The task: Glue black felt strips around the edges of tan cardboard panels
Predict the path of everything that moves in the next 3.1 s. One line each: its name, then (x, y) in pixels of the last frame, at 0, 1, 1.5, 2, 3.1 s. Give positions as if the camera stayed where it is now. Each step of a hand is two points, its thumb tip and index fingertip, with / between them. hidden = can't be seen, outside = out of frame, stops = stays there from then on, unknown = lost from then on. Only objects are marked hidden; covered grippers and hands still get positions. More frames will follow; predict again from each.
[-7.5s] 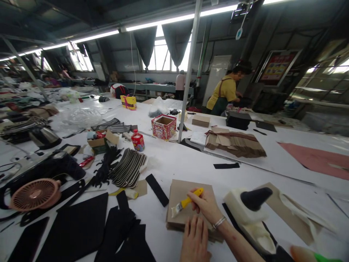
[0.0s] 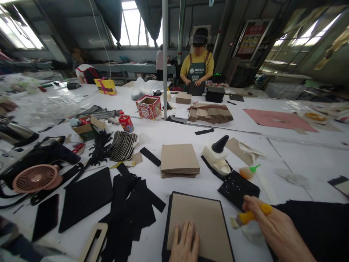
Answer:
tan cardboard panel: (197, 227) (198, 219) stops
black felt strip: hidden hidden hidden (166, 194) (197, 203)
left hand: (197, 244)/(198, 234) (174, 218)/(175, 221) (149, 194)/(148, 191) (154, 194)/(153, 196) (180, 195)/(174, 199)

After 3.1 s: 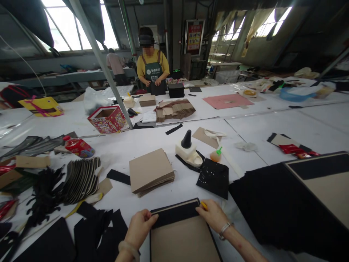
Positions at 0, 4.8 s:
yellow-handled glue brush: (204, 206) (219, 165)
black felt strip: (176, 213) (320, 166)
right hand: (200, 208)/(204, 214) (221, 154)/(220, 164)

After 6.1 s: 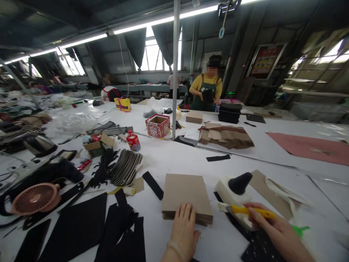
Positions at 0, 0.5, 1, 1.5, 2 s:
yellow-handled glue brush: (244, 210) (174, 187) (197, 172) (212, 208) outside
left hand: (202, 232)/(197, 209) (204, 233)/(196, 210) (195, 216)/(195, 208) (189, 212)/(192, 207) (185, 201)/(188, 204)
right hand: (249, 211)/(244, 206) (175, 178)/(177, 182) (198, 165)/(198, 169) (212, 210)/(212, 217) outside/(304, 259)

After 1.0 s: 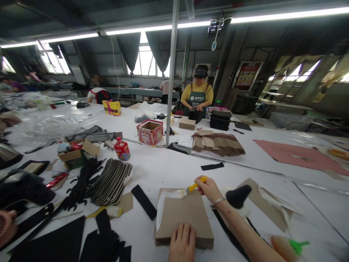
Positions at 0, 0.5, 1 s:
yellow-handled glue brush: (195, 186) (217, 235) outside
left hand: (194, 240)/(194, 229) (187, 237)/(191, 229) (184, 225)/(188, 229)
right hand: (196, 179)/(195, 182) (217, 238)/(217, 246) outside

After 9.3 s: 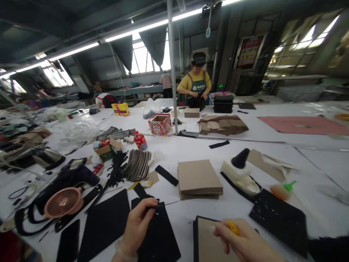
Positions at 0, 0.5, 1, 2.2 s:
yellow-handled glue brush: (231, 228) (230, 238) (213, 241) (269, 243)
black felt strip: (156, 210) (188, 214) (204, 220) (227, 232)
left hand: (154, 209)/(156, 207) (170, 227)/(175, 214) (181, 237)/(181, 201) (204, 220)/(199, 229)
right hand: (216, 223)/(223, 244) (204, 212)/(208, 216) (203, 238)/(206, 246) (259, 238)/(268, 251)

